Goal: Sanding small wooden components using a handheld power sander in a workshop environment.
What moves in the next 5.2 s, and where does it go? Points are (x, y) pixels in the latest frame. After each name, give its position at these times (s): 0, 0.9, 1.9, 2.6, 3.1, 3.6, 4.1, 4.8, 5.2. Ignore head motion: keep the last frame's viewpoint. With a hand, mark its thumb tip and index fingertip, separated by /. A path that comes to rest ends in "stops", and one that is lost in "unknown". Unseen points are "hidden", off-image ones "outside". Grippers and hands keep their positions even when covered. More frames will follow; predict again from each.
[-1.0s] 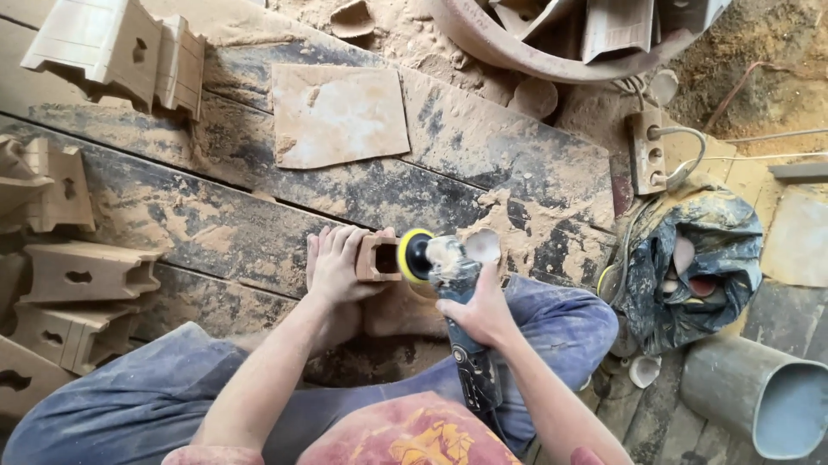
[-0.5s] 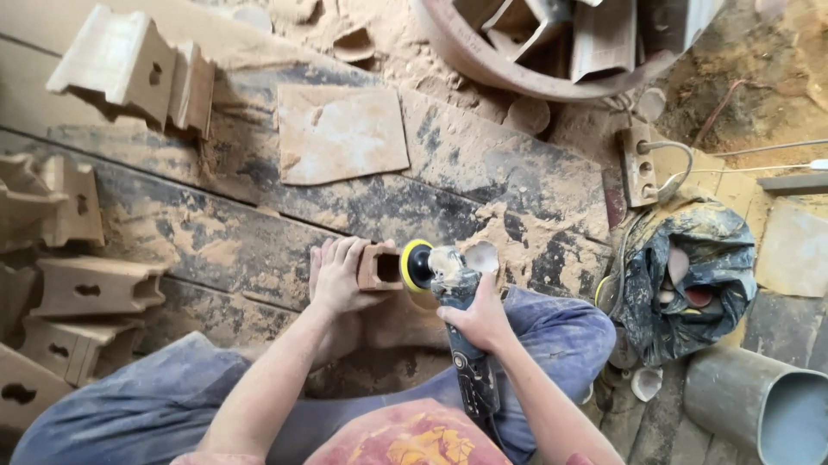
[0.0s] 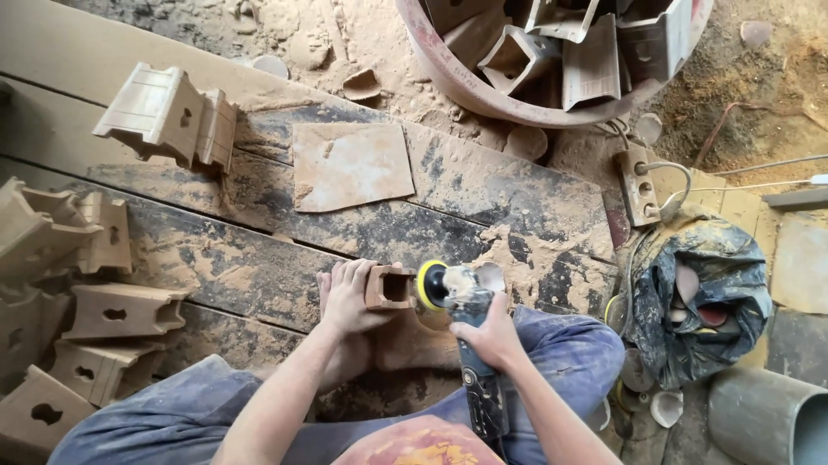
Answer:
hollow square wooden component: (389, 287) (372, 213) (367, 167) (367, 168) (360, 172) (377, 225) (380, 287) (386, 295) (388, 294)
handheld power sander with yellow disc: (471, 329) (519, 325) (512, 334) (509, 333) (512, 331) (514, 336) (489, 364) (464, 368) (477, 361)
left hand: (387, 319)/(373, 262) (358, 200)/(366, 216) (365, 201)/(369, 138) (361, 197)/(364, 141) (358, 153)/(335, 127) (362, 244)/(342, 182) (371, 320)/(365, 269) (389, 315)/(371, 273) (388, 315)/(369, 271)
right hand: (449, 330)/(482, 303) (504, 328)/(536, 310) (499, 332)/(530, 312) (496, 332)/(526, 311) (499, 332)/(529, 311) (498, 336)/(532, 314) (465, 371)/(501, 328) (441, 382)/(476, 334) (453, 376)/(489, 333)

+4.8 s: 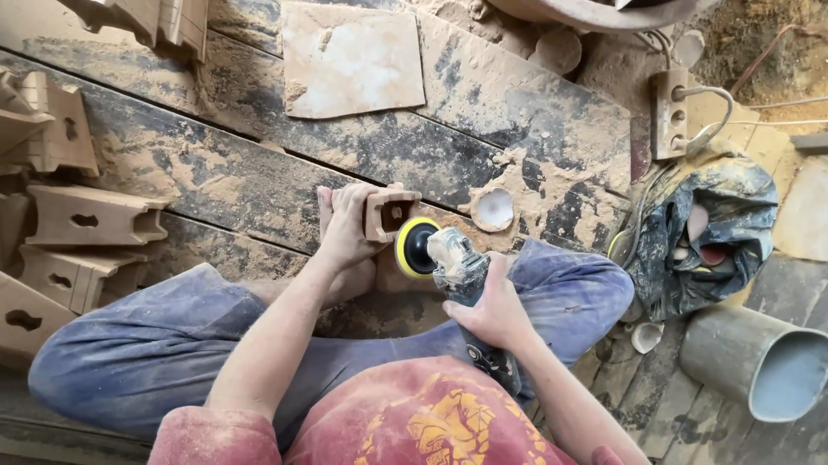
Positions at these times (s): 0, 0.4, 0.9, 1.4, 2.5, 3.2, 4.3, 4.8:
hollow square wooden component: (391, 216) (392, 215) (387, 204) (373, 95) (384, 62) (377, 64) (271, 19) (223, 69)
handheld power sander with yellow disc: (471, 294) (486, 288) (503, 286) (524, 285) (525, 290) (522, 292) (530, 252) (495, 247)
left hand: (392, 238)/(376, 191) (391, 237)/(374, 188) (391, 233)/(369, 176) (356, 52)/(365, 92) (380, 102)/(374, 20) (368, 104)/(364, 20) (253, 27)/(224, 15) (199, 80)/(172, 104)
right hand: (447, 307)/(485, 261) (460, 302)/(499, 261) (485, 296)/(524, 263) (506, 288)/(544, 259) (506, 291)/(545, 263) (506, 293)/(542, 266) (538, 263)/(551, 238) (368, 217)/(319, 207)

